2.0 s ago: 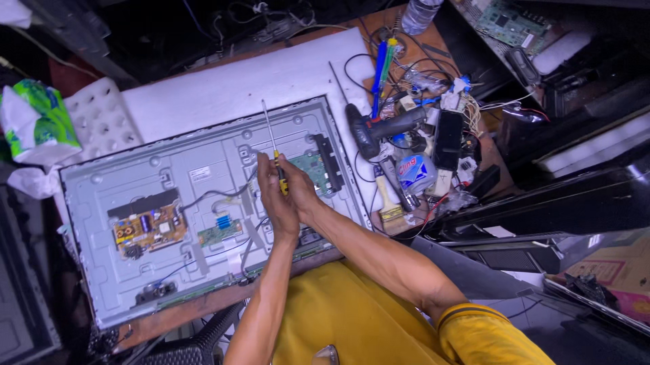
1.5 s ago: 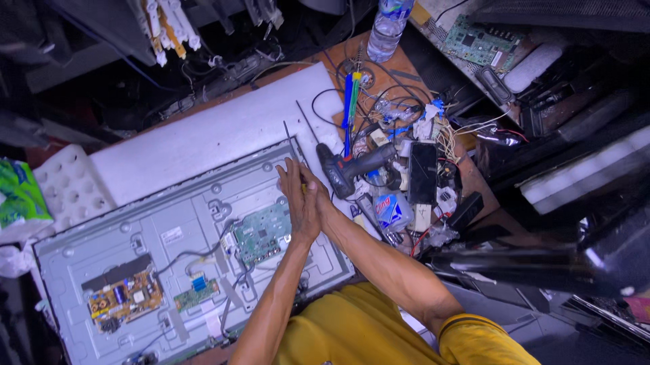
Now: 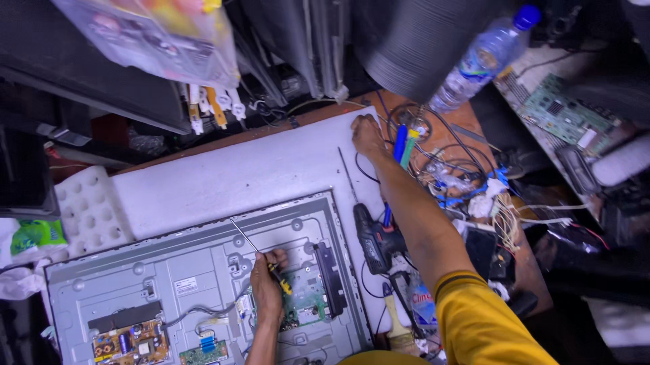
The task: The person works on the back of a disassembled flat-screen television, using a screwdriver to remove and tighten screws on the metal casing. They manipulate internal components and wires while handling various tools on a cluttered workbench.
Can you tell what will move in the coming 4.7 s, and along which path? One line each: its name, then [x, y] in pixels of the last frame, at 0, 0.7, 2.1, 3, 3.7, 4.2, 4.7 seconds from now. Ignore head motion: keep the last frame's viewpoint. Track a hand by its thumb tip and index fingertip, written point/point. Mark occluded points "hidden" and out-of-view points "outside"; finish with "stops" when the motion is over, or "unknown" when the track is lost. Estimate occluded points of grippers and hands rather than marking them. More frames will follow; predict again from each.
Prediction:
yellow and black screwdriver: [266, 262] [311, 238] [373, 286] outside outside outside outside
black smartphone: [480, 251] [480, 251] [480, 251] [480, 251] [475, 236] stops
left hand: [257, 254]/[274, 263] [303, 230]/[321, 242] outside/[341, 360] outside outside outside outside
right hand: [362, 132]/[352, 128] [364, 146]/[360, 140] [367, 309]/[368, 296] [440, 254]/[443, 258] [452, 240]/[495, 240] [454, 235]/[494, 242] [455, 234]/[510, 243]

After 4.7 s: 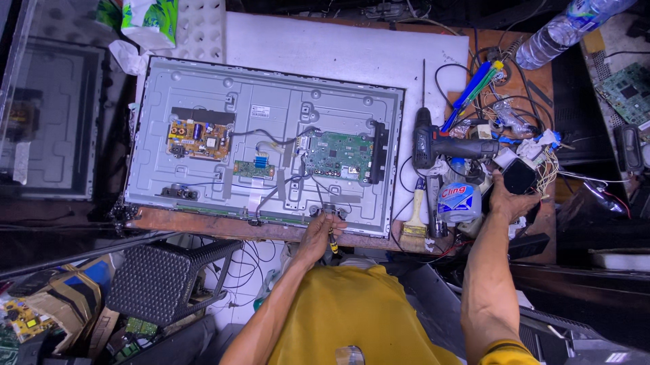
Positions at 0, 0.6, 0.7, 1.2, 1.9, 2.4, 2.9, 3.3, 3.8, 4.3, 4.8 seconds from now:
yellow and black screwdriver: [328, 223] [323, 228] [323, 227] [326, 228] [351, 218] [350, 227] [346, 256] [345, 261] [355, 265] [351, 268] [343, 260]
black smartphone: [519, 176] [516, 174] [515, 174] [519, 175] [511, 189] stops
left hand: [330, 214]/[340, 224] [323, 218]/[334, 225] [324, 218]/[335, 226] [327, 214]/[340, 224] [352, 203]/[354, 192] [356, 222]/[355, 221] [347, 244]/[346, 237] [344, 238]/[345, 232] [353, 240]/[356, 235] [343, 245]/[344, 238] [265, 217]/[248, 220]
right hand: [496, 171]/[541, 195] [489, 176]/[527, 190] [487, 175]/[526, 190] [495, 172]/[533, 195] [361, 185]/[363, 181] [356, 236]/[352, 209] [345, 264]/[341, 253] [339, 269]/[341, 267] [351, 270]/[353, 268] [348, 277]/[347, 273] [340, 268]/[342, 266]

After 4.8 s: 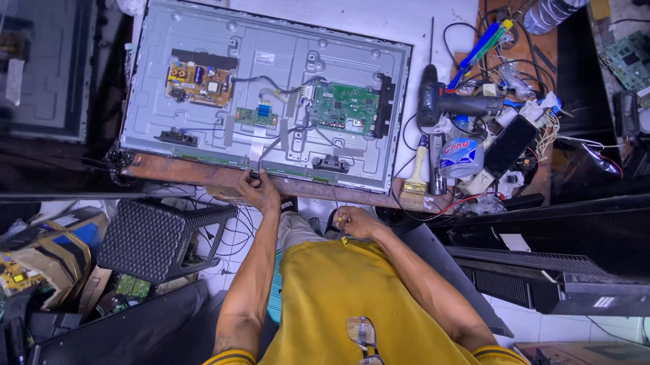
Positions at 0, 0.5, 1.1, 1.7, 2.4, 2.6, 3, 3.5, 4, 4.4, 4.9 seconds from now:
yellow and black screwdriver: [340, 218] [353, 219] [336, 219] [335, 225] [335, 226] [335, 226] [336, 227] [343, 215] [356, 209] [348, 211] [351, 210]
small black button module on a cable: [254, 177] [253, 143] [264, 165] [269, 165] stops
left hand: [264, 169]/[247, 171] [266, 147]/[243, 126] [300, 182]/[268, 154] [339, 195]/[338, 189] [339, 193]/[339, 189] [339, 193]/[340, 189] [339, 195]/[341, 191] [350, 178]/[347, 177] [354, 172]/[354, 172] stops
right hand: [336, 225]/[339, 224] [351, 224]/[352, 224] [335, 221]/[332, 219] [332, 224]/[331, 225] [332, 225]/[330, 225] [331, 224]/[329, 224] [332, 223]/[335, 225] [342, 208]/[340, 209] [354, 206]/[350, 205] [348, 205]/[342, 203] [350, 205]/[344, 203]

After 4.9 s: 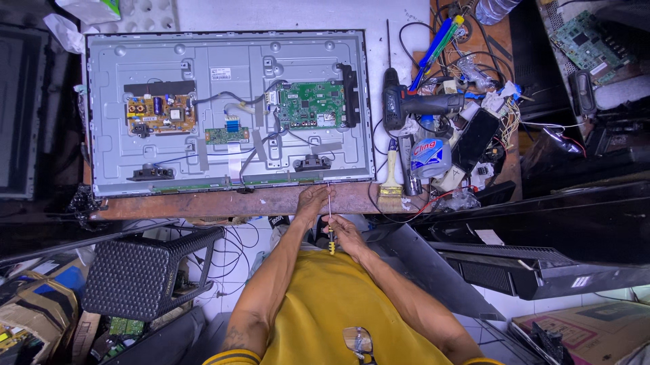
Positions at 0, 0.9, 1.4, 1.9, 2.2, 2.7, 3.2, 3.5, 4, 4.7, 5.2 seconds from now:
yellow and black screwdriver: [331, 223] [331, 220] [331, 217] [333, 220] [333, 216] [331, 215] [331, 222] [328, 221] [328, 220] [332, 221] [331, 209]
left hand: [332, 188]/[329, 186] [330, 179]/[331, 186] [329, 178]/[330, 186] [330, 175]/[328, 186] [331, 176]/[330, 186] [334, 189]/[327, 189] [328, 188]/[334, 188] [332, 189]/[329, 187] [328, 186]/[332, 184] stops
right hand: [330, 219]/[323, 217] [329, 198]/[320, 212] [330, 205]/[325, 212] [331, 202]/[321, 208] [331, 198]/[327, 215] [327, 203]/[318, 215] [333, 211]/[327, 212] [323, 209]/[328, 210] [323, 209]/[328, 214] [326, 212]/[329, 215] [328, 195]/[326, 187]

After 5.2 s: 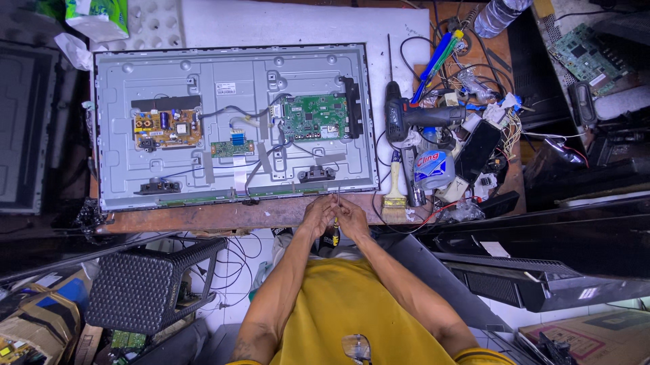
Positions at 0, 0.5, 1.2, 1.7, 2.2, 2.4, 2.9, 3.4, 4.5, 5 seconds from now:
yellow and black screwdriver: [336, 221] [334, 222] [339, 225] [337, 235] [335, 235] [333, 235] [337, 237] [332, 236] [340, 239] [341, 241]
right hand: [333, 207]/[331, 199] [335, 204]/[332, 195] [338, 210]/[333, 204] [332, 221]/[327, 217] [331, 219]/[327, 220] [332, 221]/[328, 221] [333, 221]/[335, 221] [333, 223]/[332, 221] [333, 221]/[337, 218] [332, 225]/[337, 222]

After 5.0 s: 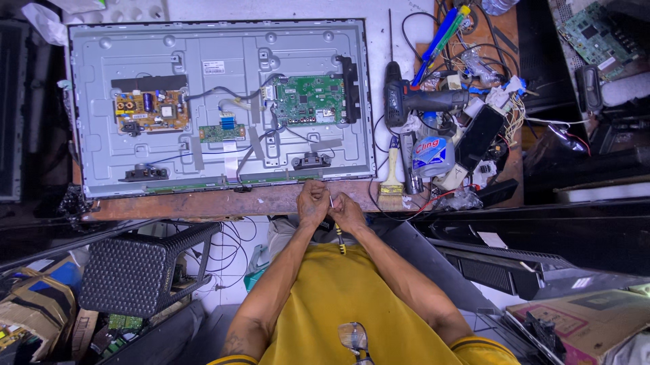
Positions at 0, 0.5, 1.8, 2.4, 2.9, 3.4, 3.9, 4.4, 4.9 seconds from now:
yellow and black screwdriver: [337, 227] [354, 227] [315, 208] [239, 223] [260, 224] [279, 222] [260, 219] [240, 228] [241, 231]
small black button module on a cable: [243, 189] [243, 189] [243, 189] [243, 189] [243, 189] [220, 150] [208, 174] [226, 190] [226, 190]
left hand: [328, 190]/[324, 185] [341, 192]/[340, 185] [302, 199]/[299, 195] [227, 200]/[244, 199] [247, 190]/[260, 192] [218, 145]/[230, 147] [206, 165]/[218, 164] [220, 192]/[224, 187] [247, 190]/[244, 192]
right hand: [329, 210]/[334, 207] [351, 210]/[358, 212] [310, 199]/[306, 195] [232, 213]/[223, 203] [257, 215]/[252, 212] [275, 215]/[273, 211] [257, 212]/[255, 210] [238, 218]/[238, 216] [242, 223]/[240, 221]

